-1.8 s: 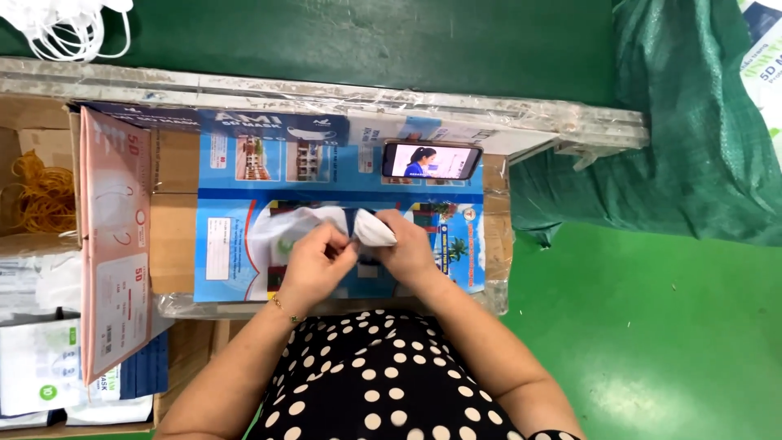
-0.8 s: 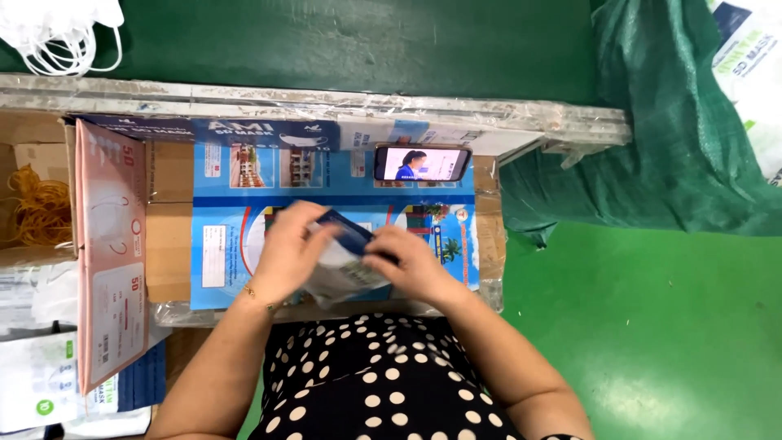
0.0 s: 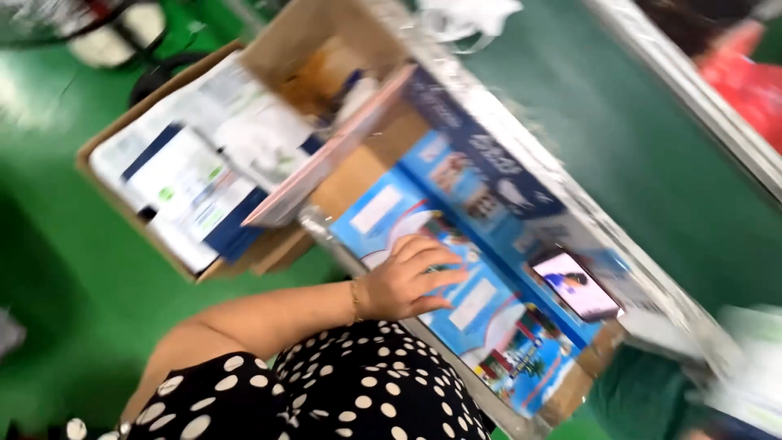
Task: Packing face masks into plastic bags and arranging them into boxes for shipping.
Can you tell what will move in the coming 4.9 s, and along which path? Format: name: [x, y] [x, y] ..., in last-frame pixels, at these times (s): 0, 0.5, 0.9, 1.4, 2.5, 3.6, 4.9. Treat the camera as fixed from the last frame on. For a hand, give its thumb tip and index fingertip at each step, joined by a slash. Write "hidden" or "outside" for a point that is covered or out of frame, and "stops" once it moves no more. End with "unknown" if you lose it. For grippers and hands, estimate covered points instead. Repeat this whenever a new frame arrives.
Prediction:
stack of empty white and navy bags: [195, 196] [231, 211] [234, 214] [232, 208] [510, 283] [455, 198] [455, 198]
stack of white face masks: [470, 18] [470, 18] [470, 18] [470, 18] [470, 18] [470, 18] [534, 58]
left hand: [441, 297]/[450, 270] [217, 233]/[203, 237] [226, 235]/[198, 241] [221, 223]/[205, 225] [458, 296]/[470, 277] [405, 211]/[398, 189] [528, 61]/[522, 57]
right hand: [614, 399]/[615, 396] [547, 325]/[539, 319] [524, 331]/[520, 322] [516, 335]/[511, 324] [472, 330]/[483, 329] [487, 338]/[493, 334] [498, 325]/[503, 318]

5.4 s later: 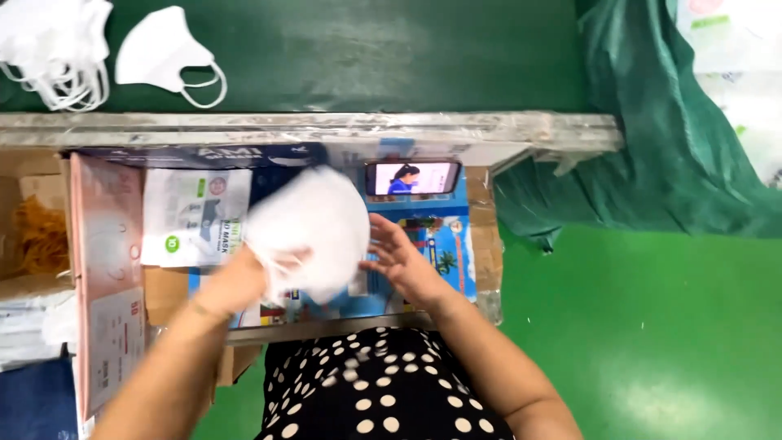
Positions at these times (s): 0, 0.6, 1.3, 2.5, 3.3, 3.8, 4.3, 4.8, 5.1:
stack of white face masks: [312, 232] [364, 254] [394, 263] [375, 261] [374, 267] [371, 276] [355, 239] [350, 277] [320, 266]
single white face mask: [161, 51] [161, 51] [156, 38] [372, 257] hidden hidden hidden hidden hidden
white and navy mask bag: hidden hidden hidden hidden [208, 222] [216, 227] [281, 245] [318, 281] [317, 270]
left hand: [302, 250]/[304, 219] [343, 275]/[348, 224] [199, 60]/[178, 42] [355, 282]/[361, 227] [338, 272]/[347, 230] [260, 215]/[252, 212] [325, 268]/[317, 268] [332, 265]/[329, 258] [305, 242]/[301, 241]
right hand: [372, 266]/[369, 224] [364, 277]/[368, 237] [411, 267]/[403, 255] [380, 272]/[376, 239] [387, 270]/[373, 252] [392, 291]/[385, 276] [342, 251]/[347, 239] [346, 298]/[342, 285] [341, 302]/[339, 270]

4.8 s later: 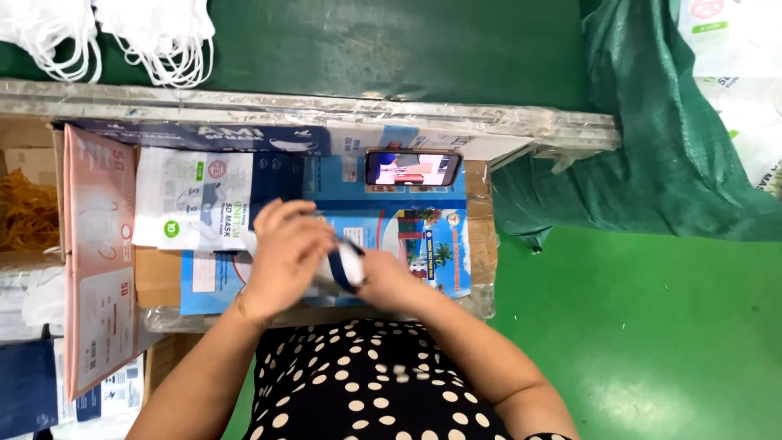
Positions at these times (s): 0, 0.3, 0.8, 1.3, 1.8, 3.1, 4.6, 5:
stack of white face masks: [349, 263] [323, 247] hidden hidden hidden hidden hidden hidden
white and navy mask bag: [320, 263] [321, 251] [346, 280] [706, 104] hidden hidden hidden hidden
stack of white face masks: [159, 34] [159, 34] [159, 34] outside [357, 187] [373, 236] [343, 248] hidden
white and navy mask bag: [217, 198] [217, 198] [217, 198] [217, 198] [217, 198] [222, 189] [338, 255] [360, 275]
left hand: [336, 247]/[333, 240] [310, 223]/[306, 221] [343, 266]/[341, 257] [239, 73]/outside [330, 204]/[334, 179] [260, 191]/[253, 186] [334, 229]/[330, 224] [351, 261]/[351, 252]
right hand: [344, 284]/[341, 271] [341, 285]/[340, 254] [354, 269]/[352, 258] [638, 187]/[630, 160] [413, 244]/[431, 198] [403, 258]/[386, 241] [363, 277]/[361, 262] [366, 262]/[363, 253]

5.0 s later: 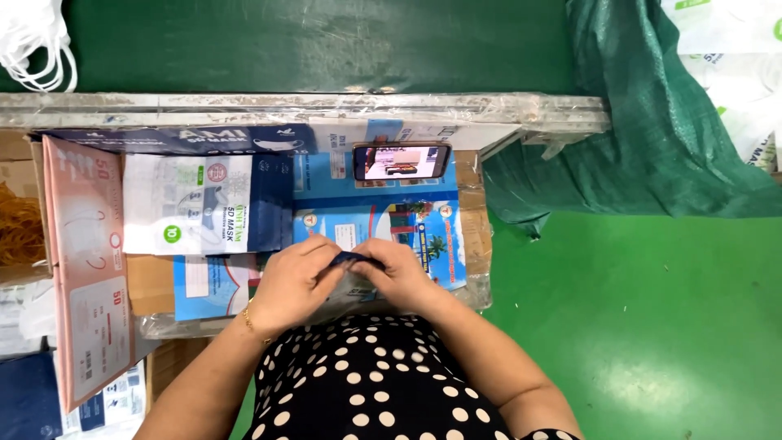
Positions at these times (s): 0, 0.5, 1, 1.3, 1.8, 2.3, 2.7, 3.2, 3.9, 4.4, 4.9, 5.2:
white and navy mask bag: [348, 284] [419, 188] hidden hidden hidden hidden hidden hidden hidden hidden hidden hidden
stack of white face masks: [31, 37] [31, 37] outside [340, 208] [360, 245] [363, 261] [390, 211] [309, 249] hidden hidden hidden hidden
white and navy mask bag: [208, 203] [208, 203] [208, 203] [208, 203] [208, 203] [208, 203] [206, 204] [272, 210] [331, 283] [334, 276] [344, 272] [563, 82]
left hand: [342, 268]/[341, 258] [288, 198]/[270, 171] [150, 30]/outside [314, 214]/[315, 192] [343, 273]/[353, 213] [291, 233]/[295, 203] [264, 209]/[256, 196] [310, 229]/[299, 228] [334, 249]/[332, 243] [328, 260]/[326, 250] [331, 257]/[331, 249] [250, 182]/[230, 153]
right hand: [358, 267]/[355, 259] [473, 208]/[470, 205] [462, 229]/[455, 221] [392, 251]/[405, 195] [364, 265]/[365, 229] [390, 270]/[377, 253] [404, 235]/[399, 211] [336, 258]/[342, 229] [353, 288]/[346, 279] [352, 275]/[348, 251] [367, 268]/[374, 263] [544, 176]/[547, 170]

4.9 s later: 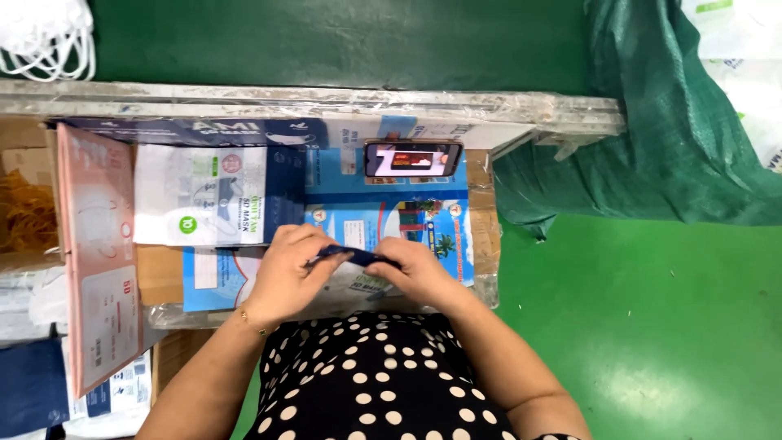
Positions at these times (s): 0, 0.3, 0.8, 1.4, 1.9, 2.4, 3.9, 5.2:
white and navy mask bag: [354, 276] [583, 84] hidden hidden hidden hidden hidden hidden
stack of white face masks: [44, 34] [44, 34] outside [353, 230] [366, 246] [511, 299] [360, 244] hidden
white and navy mask bag: [220, 194] [220, 194] [220, 194] [220, 194] [220, 194] [205, 200] [323, 248] [358, 279]
left hand: [341, 259]/[340, 252] [259, 183]/[239, 154] [54, 26]/outside [334, 262]/[327, 213] [349, 260]/[364, 215] [264, 210]/[258, 189] [329, 247]/[321, 236] [337, 268]/[335, 259]
right hand: [376, 269]/[382, 265] [559, 178]/[562, 172] [406, 247]/[407, 238] [375, 260]/[383, 216] [357, 272]/[356, 235] [418, 259]/[411, 249] [348, 275]/[340, 259] [362, 273]/[368, 267]

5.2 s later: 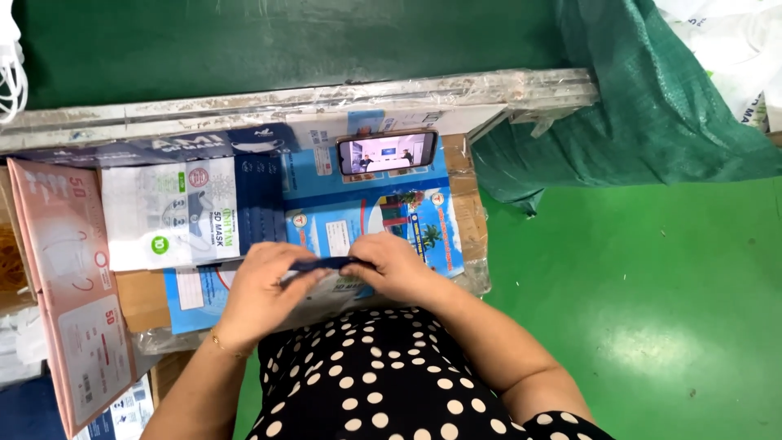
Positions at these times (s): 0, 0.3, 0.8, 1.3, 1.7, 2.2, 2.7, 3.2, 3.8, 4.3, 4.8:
white and navy mask bag: [328, 284] [341, 265] outside hidden hidden hidden hidden hidden hidden hidden hidden
green woven sack: [641, 108] [641, 108] [641, 108] [641, 108] [649, 74] outside outside outside [679, 20] [663, 25] [663, 25]
pile of packed white and navy mask bags: [723, 51] [723, 51] [723, 51] outside outside outside outside outside outside outside hidden
left hand: [316, 272]/[314, 263] [300, 259]/[297, 243] [363, 245]/[360, 216] [606, 88]/[665, 37] [689, 67]/[691, 64] [752, 30]/[758, 25] [739, 13]/[752, 4] [736, 41]/[738, 26] [641, 34]/[650, 8] [299, 349]/[293, 337] [255, 344]/[250, 331]
right hand: [345, 274]/[351, 267] [386, 254]/[395, 248] outside [726, 55]/outside [637, 104]/[668, 52] [582, 119]/[588, 93] [602, 128]/[603, 119] outside [700, 81]/[711, 62] [689, 128]/[689, 110] [386, 260]/[378, 251]

